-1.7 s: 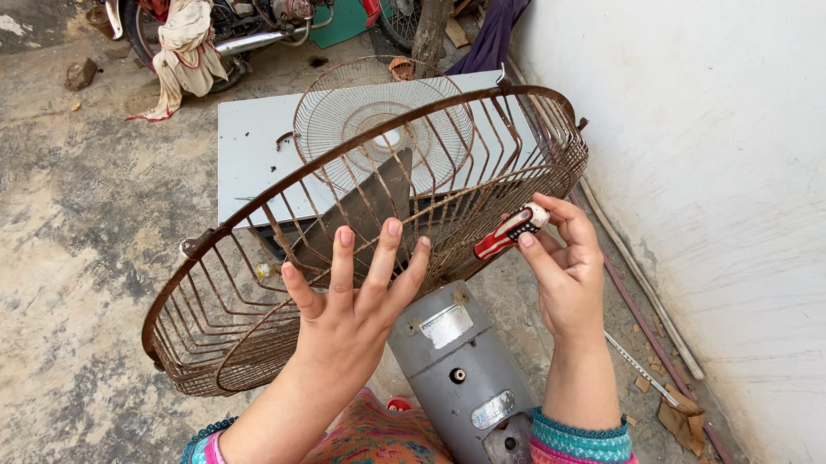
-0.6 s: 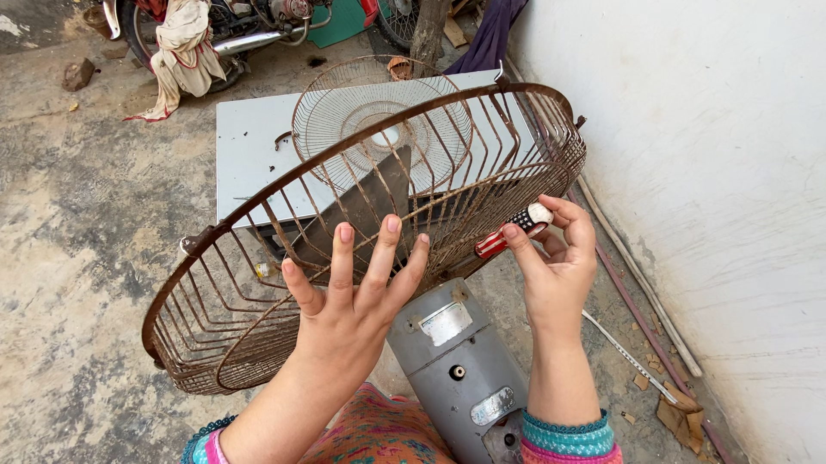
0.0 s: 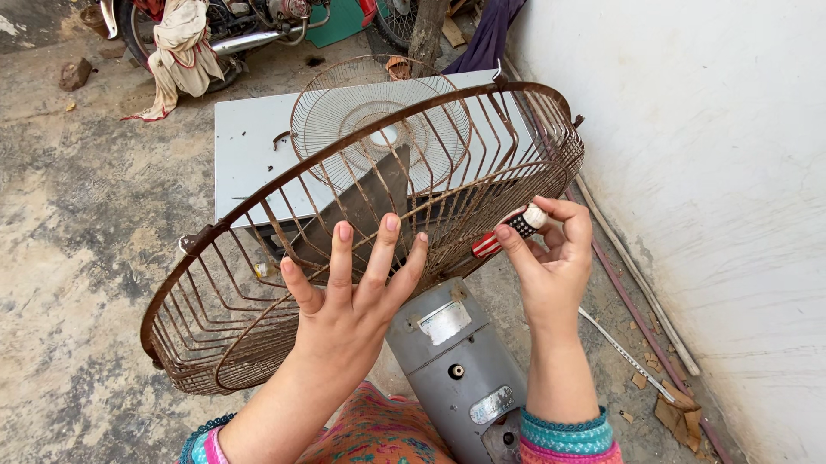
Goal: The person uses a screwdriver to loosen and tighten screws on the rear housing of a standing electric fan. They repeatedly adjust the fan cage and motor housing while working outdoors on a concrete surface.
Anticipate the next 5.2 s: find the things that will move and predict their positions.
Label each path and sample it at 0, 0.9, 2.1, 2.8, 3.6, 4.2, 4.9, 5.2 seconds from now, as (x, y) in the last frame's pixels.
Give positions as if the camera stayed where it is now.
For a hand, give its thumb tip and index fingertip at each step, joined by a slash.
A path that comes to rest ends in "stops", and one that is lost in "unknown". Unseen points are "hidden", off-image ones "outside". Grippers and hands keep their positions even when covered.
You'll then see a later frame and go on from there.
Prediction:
screwdriver with stars-and-stripes handle: (507, 232) (503, 228) (502, 244) (513, 246) (520, 242) stops
right hand: (504, 227)/(536, 206) (512, 225)/(533, 197) (497, 245)/(526, 212) (509, 248)/(546, 217) (515, 226)/(563, 219) (517, 224)/(562, 221) (515, 222)/(561, 219) (512, 218)/(558, 215)

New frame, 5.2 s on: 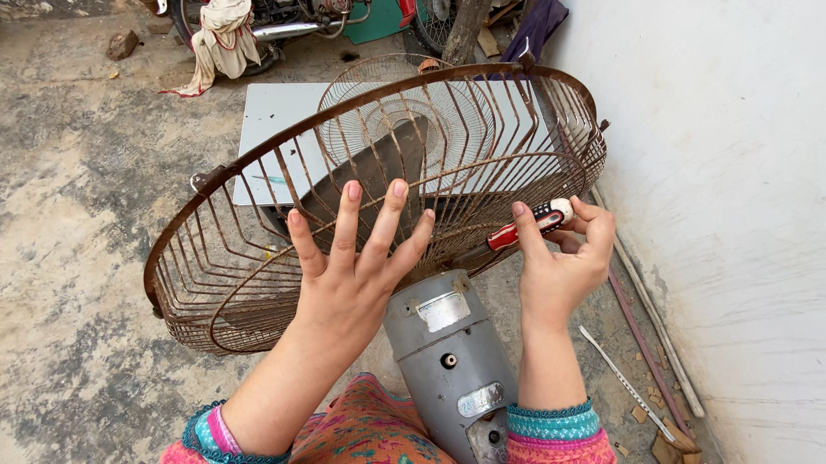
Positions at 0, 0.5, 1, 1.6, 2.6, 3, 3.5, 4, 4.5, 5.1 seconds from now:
screwdriver with stars-and-stripes handle: (527, 226) (519, 222) (511, 220) (514, 220) (520, 218) (520, 218) (520, 219) (514, 215) (519, 224) (520, 223)
right hand: (521, 204)/(569, 205) (521, 219)/(561, 190) (518, 224)/(545, 188) (521, 220)/(553, 187) (528, 213)/(564, 187) (526, 213)/(562, 188) (527, 212)/(563, 188) (523, 212)/(553, 182) (524, 217)/(557, 197) (522, 215)/(558, 192)

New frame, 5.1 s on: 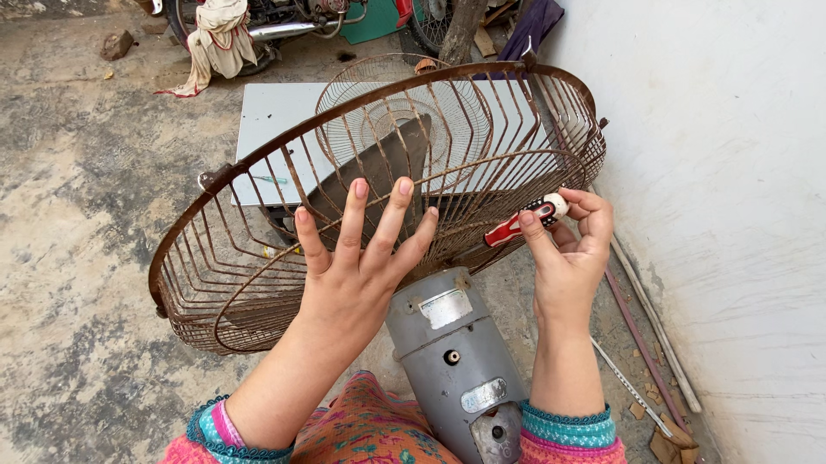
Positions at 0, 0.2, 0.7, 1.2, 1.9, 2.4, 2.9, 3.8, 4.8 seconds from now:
right hand: (526, 213)/(562, 191) (531, 215)/(555, 186) (529, 214)/(562, 193) (522, 215)/(558, 194) (523, 212)/(558, 192) (521, 212)/(556, 193) (519, 210)/(552, 189) (515, 214)/(548, 185) (515, 218)/(544, 183)

